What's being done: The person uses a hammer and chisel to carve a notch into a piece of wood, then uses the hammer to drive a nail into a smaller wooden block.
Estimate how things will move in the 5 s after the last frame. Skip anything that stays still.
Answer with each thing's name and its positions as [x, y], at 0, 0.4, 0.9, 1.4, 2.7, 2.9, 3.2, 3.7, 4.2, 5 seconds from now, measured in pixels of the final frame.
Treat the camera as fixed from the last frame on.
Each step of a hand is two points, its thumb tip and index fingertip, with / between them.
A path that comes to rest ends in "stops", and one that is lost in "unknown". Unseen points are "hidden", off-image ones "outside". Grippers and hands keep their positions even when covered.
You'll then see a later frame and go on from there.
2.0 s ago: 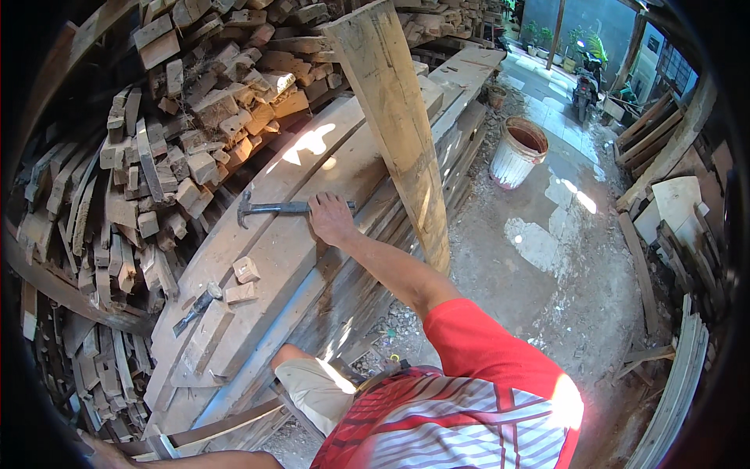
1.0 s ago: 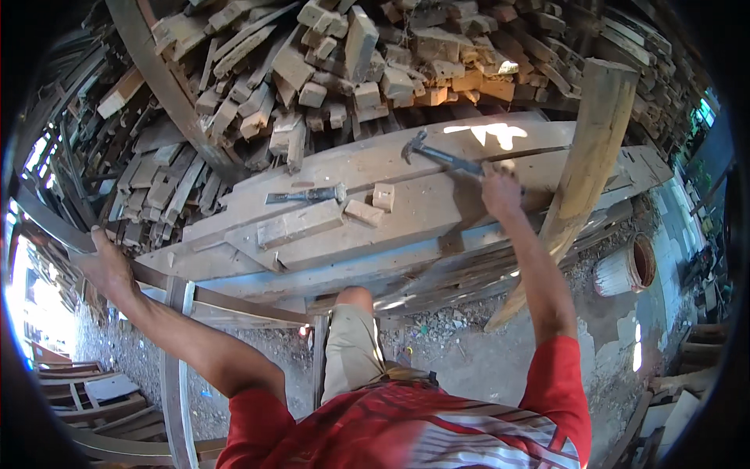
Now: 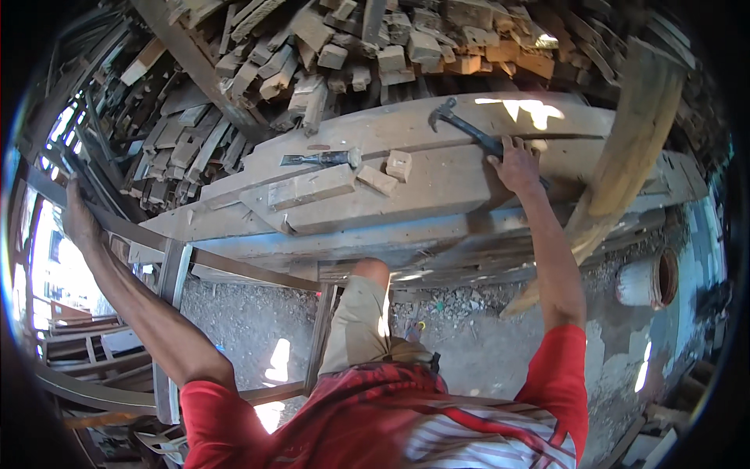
left hand: [72, 177]/[80, 183] [69, 196]/[76, 205] [76, 248]/[86, 252] [108, 257]/[108, 260] [121, 265]/[129, 268] [121, 271]/[127, 276] [172, 307]/[173, 312] [373, 49]/[400, 79] [377, 48]/[406, 69] [390, 58]/[409, 78]
right hand: [489, 151]/[503, 137] [356, 25]/[394, 2] [380, 28]/[394, 20] [381, 45]/[394, 43] [412, 12]/[409, 38] [374, 17]/[399, 26] [382, 32]/[399, 38] [410, 13]/[404, 35] [411, 5]/[401, 22] [385, 29]/[406, 28]

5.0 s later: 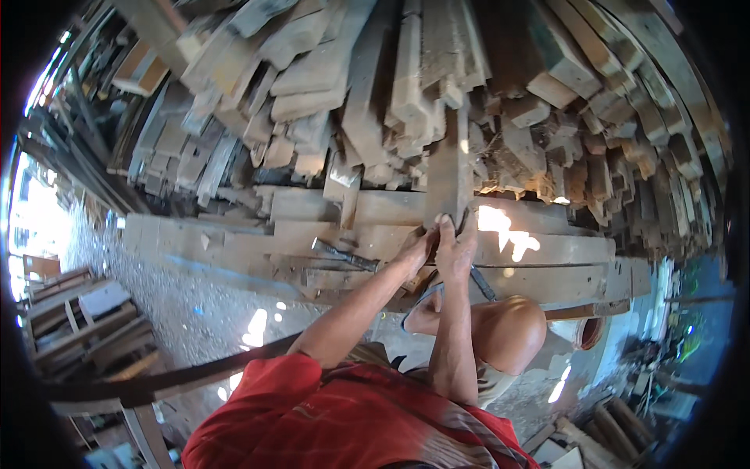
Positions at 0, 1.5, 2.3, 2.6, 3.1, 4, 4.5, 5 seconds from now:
left hand: [437, 220]/[443, 227] [382, 127]/[343, 126] [412, 115]/[377, 106] [424, 101]/[388, 99] [412, 113]/[381, 107] [273, 95]/[282, 92] [271, 99]/[281, 94] [274, 101]/[282, 104]
right hand: [446, 218]/[462, 207] [448, 181]/[464, 176] stops

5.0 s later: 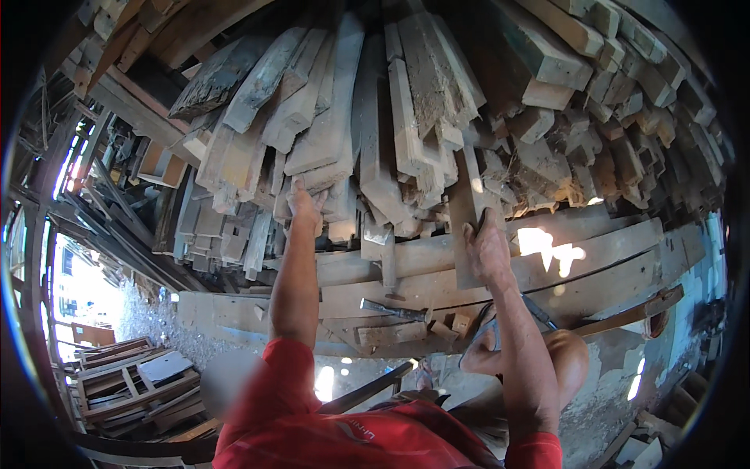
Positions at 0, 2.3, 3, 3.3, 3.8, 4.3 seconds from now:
claw hammer: [530, 305] [519, 283] [523, 313] [488, 345] [523, 329] [510, 335]
chisel with worn handle end: [396, 311] [396, 311] [397, 310] [404, 296] [423, 257] [419, 251]
right hand: [469, 226]/[485, 219] [520, 297]/[526, 279] [531, 323]/[534, 316] [503, 362]/[504, 349] [502, 369]/[511, 367] [493, 369]/[501, 363]

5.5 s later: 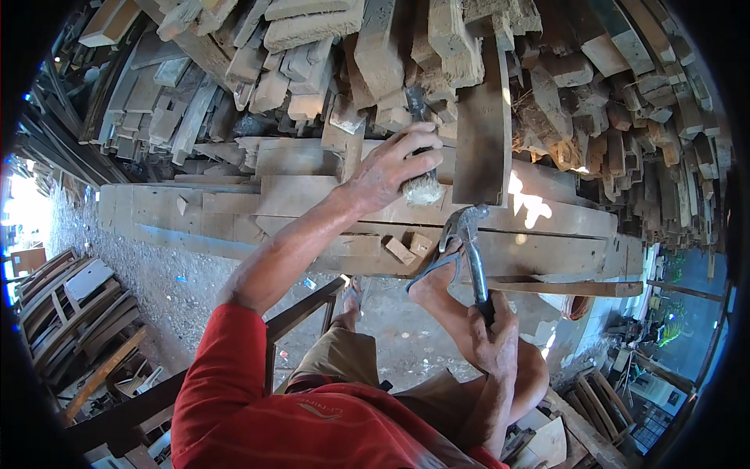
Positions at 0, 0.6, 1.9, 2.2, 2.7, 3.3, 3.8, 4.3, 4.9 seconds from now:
claw hammer: [476, 270] [470, 269] [470, 238] [479, 206] [456, 245] [454, 227] [459, 259] [459, 265] [462, 265]
chisel with worn handle end: [420, 143] [421, 146] [415, 142] [412, 130] [410, 131] [387, 180] [411, 146] stops
left hand: [423, 178]/[437, 160] [422, 176]/[437, 162] [408, 169]/[424, 159] [407, 165]/[424, 155] [416, 159]/[427, 142] [404, 200]/[407, 181] [418, 185]/[427, 160] [408, 179]/[422, 163] [407, 178]/[423, 155]
right hand: [477, 311]/[480, 300] [473, 312]/[476, 300] [505, 248]/[520, 238] [505, 227]/[523, 223] [477, 266]/[491, 256] [455, 238]/[467, 226] [466, 269]/[475, 254] [468, 272]/[482, 260] [494, 247]/[507, 238]

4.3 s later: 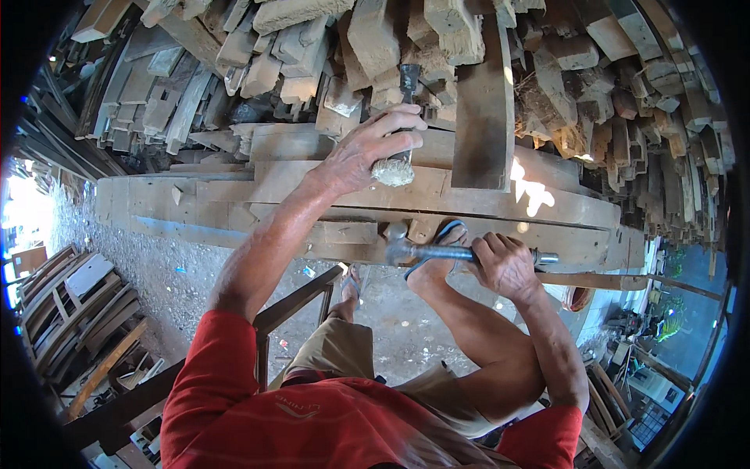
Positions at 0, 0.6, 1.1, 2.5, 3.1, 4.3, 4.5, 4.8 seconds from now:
claw hammer: [457, 253] [453, 251] [456, 192] [435, 199] [414, 200] stops
chisel with worn handle end: [401, 127] [395, 121] [396, 115] [347, 197] [319, 170] [291, 182] stops
small wood chip: hidden hidden hidden hidden [424, 152] [378, 129] [396, 150] [416, 177]
left hand: [403, 162]/[418, 144] [402, 160]/[419, 135] [402, 164]/[417, 132] [365, 240]/[364, 222] [338, 203]/[346, 188] [343, 175]/[342, 160] [359, 170]/[365, 144] [373, 188]/[389, 159]
right hand: [468, 260]/[482, 247] [495, 234]/[509, 224] [508, 218]/[513, 204] [441, 206]/[448, 196] [421, 154]/[424, 149] [394, 132]/[378, 135] [422, 149]/[404, 163] [453, 186]/[415, 192]

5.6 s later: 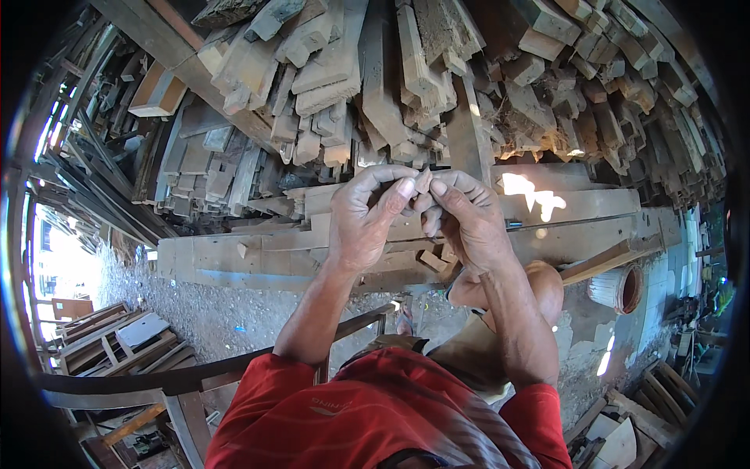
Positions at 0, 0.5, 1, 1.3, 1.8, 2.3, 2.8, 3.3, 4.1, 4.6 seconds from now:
small wood chip: [424, 182] [431, 193] [434, 192] [436, 195] [435, 199] [422, 214] hidden hidden hidden hidden
left hand: [409, 184]/[412, 171] [413, 197]/[419, 186] [419, 197]/[426, 179] [420, 198]/[430, 181] [421, 204]/[428, 186] [410, 219]/[410, 205] [373, 232]/[371, 224] [340, 281]/[325, 256] [257, 337]/[254, 333] [266, 334]/[262, 329]
right hand: [443, 184]/[424, 187] [449, 194]/[438, 179] [451, 194]/[447, 176] [452, 197]/[450, 180] [449, 199]/[447, 182] [433, 219]/[432, 202] [444, 206]/[448, 193] [452, 114]/[461, 117] [445, 53]/[452, 70] [405, 52]/[418, 67]

